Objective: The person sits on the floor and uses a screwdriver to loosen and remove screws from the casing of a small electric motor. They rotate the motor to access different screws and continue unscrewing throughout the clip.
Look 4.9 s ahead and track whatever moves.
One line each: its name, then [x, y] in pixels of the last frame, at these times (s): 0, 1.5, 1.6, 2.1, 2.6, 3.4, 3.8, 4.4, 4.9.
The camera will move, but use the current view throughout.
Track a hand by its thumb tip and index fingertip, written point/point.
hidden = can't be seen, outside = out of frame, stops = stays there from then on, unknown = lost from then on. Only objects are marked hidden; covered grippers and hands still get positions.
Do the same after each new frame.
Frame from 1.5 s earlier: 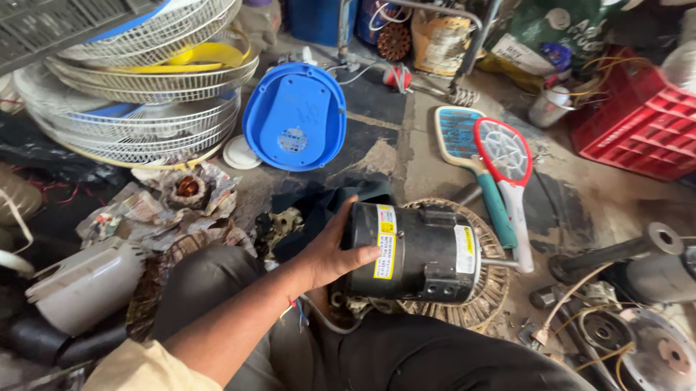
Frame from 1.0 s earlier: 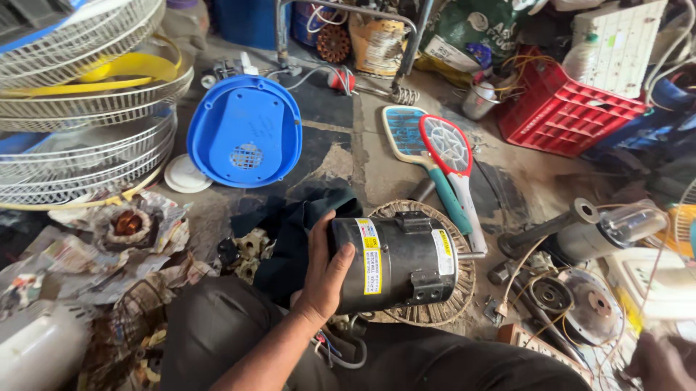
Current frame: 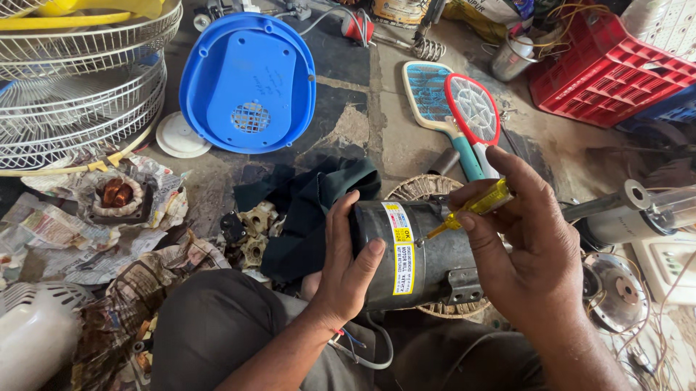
black cylindrical electric motor: [418, 254] [418, 256] [418, 256] [417, 256] [417, 254] [409, 252] stops
yellow-handled screwdriver: [470, 212] [457, 230] [456, 227] [444, 238] [441, 235] [475, 239] [471, 240] [472, 243] [465, 242]
left hand: [376, 241]/[352, 193] [368, 241]/[351, 193] [373, 242]/[351, 194] [385, 253]/[346, 192] [397, 251]/[349, 194] stops
right hand: [466, 218]/[492, 154] [469, 244]/[455, 223] [472, 242]/[453, 220] [451, 255]/[460, 227] [455, 245]/[477, 233] [470, 233]/[492, 248] [469, 238]/[495, 252] [472, 253]/[478, 242] [469, 256]/[476, 240]

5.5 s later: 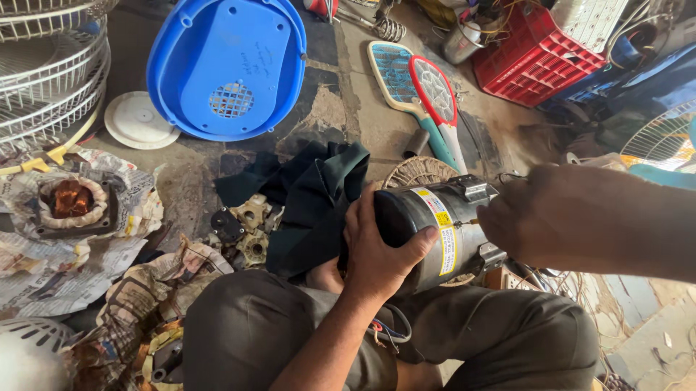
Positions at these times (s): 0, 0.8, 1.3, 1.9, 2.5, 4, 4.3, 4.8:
yellow-handled screwdriver: [476, 222] [504, 216] [501, 218] [483, 220] [490, 221] [489, 216] [483, 216] [484, 222]
right hand: [522, 228]/[514, 219] [503, 229]/[520, 224] [511, 232]/[507, 218] [509, 239]/[514, 221] [496, 217]/[508, 218] [498, 215]/[498, 212] [516, 223]/[504, 219] [507, 226]/[506, 225]

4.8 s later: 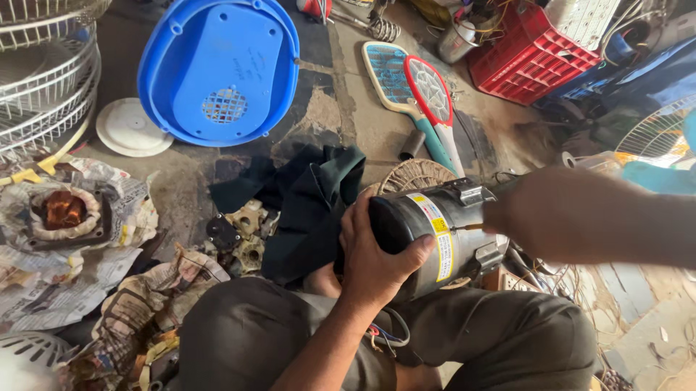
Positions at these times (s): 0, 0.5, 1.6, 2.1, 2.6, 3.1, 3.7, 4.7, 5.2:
yellow-handled screwdriver: [480, 226] [477, 224] [498, 228] [498, 224] [496, 226] [499, 227] [480, 224] [499, 228] [496, 225]
right hand: [503, 231]/[502, 229] [520, 230]/[511, 225] [491, 227]/[507, 235] [491, 219]/[508, 227] [494, 228]/[504, 231] [498, 227]/[510, 236] [493, 227]/[503, 225] [490, 224]/[507, 233] [497, 225]/[509, 229]

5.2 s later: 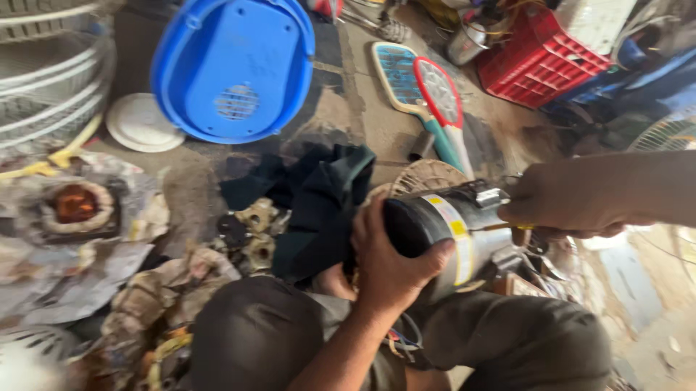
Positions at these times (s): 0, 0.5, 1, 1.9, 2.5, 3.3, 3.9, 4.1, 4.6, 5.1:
black cylindrical electric motor: [452, 239] [449, 238] [451, 238] [450, 237] [450, 237] [427, 245] [442, 223] [453, 219] [467, 220] [448, 219]
yellow-handled screwdriver: [513, 226] [516, 229] [494, 230] [494, 228] [550, 218] hidden hidden hidden [610, 271] [596, 277]
left hand: [453, 248]/[380, 188] [452, 248]/[382, 190] [449, 248]/[381, 189] [448, 248]/[380, 191] [437, 239]/[376, 188] [367, 214]/[376, 218] [426, 234]/[377, 200] [473, 252]/[398, 187] [462, 247]/[407, 188] [450, 247]/[403, 187]
right hand: [515, 226]/[526, 231] [515, 227]/[527, 231] [510, 235]/[528, 238] [508, 244]/[518, 235] [524, 226]/[536, 208] [475, 220]/[460, 219] [483, 205]/[471, 205] [494, 208]/[477, 210] [591, 267]/[582, 261] [493, 267]/[482, 259]

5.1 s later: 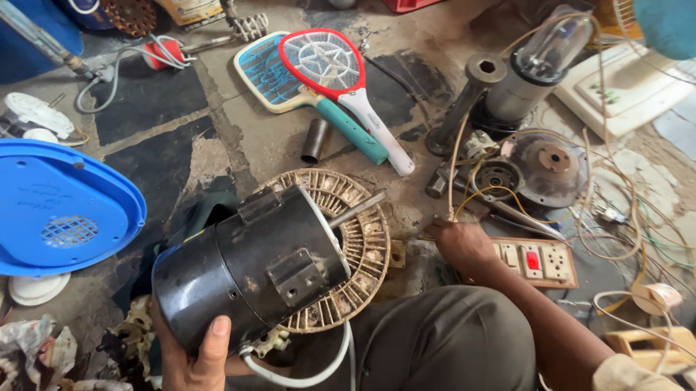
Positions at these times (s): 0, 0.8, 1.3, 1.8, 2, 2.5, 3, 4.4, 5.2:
black cylindrical electric motor: [250, 269] [256, 268] [247, 277] [240, 278] [239, 278] [244, 275] [239, 277] [209, 292] [206, 295]
yellow-handled screwdriver: [538, 220] [531, 233] [425, 249] [251, 276] [255, 272] [245, 297] [244, 283] [235, 310] [243, 300]
left hand: [223, 321]/[165, 271] [227, 321]/[170, 269] [244, 351]/[156, 284] [252, 347]/[166, 281] [254, 346]/[167, 283] [253, 347]/[172, 281] [251, 349]/[168, 282] [243, 308]/[212, 302] [239, 310]/[222, 297]
right hand: [442, 239]/[430, 232] [505, 239]/[514, 227] [530, 260]/[531, 258] [233, 294]/[247, 274] [240, 295]/[259, 275] [231, 308]/[236, 286] [243, 298]/[255, 285] [256, 335]/[244, 308] [247, 319]/[256, 297]

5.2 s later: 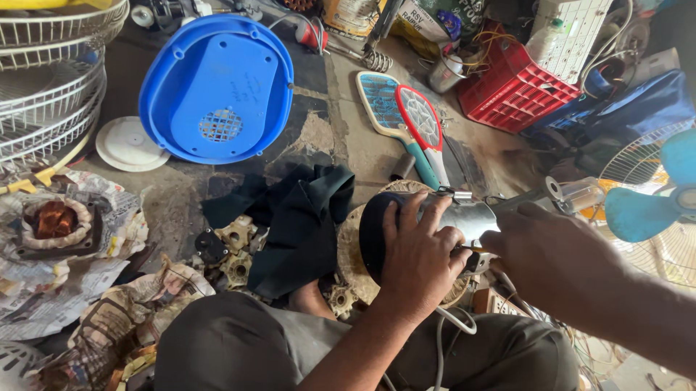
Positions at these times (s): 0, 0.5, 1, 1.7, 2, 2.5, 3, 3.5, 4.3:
yellow-handled screwdriver: [481, 250] [483, 251] [496, 254] [489, 251] [490, 253] [484, 249] [483, 251] [482, 247] [477, 245]
left hand: [470, 256]/[456, 242] [468, 256]/[455, 243] [470, 256]/[456, 244] [466, 258]/[458, 224] [467, 258]/[458, 222] [458, 256]/[428, 201] stops
right hand: [493, 262]/[493, 251] [500, 261]/[508, 259] [486, 266]/[498, 247] [491, 266]/[495, 247] [489, 264]/[495, 250] [484, 265]/[488, 247] [487, 263]/[489, 245] [492, 259]/[485, 244] [484, 260]/[497, 249]

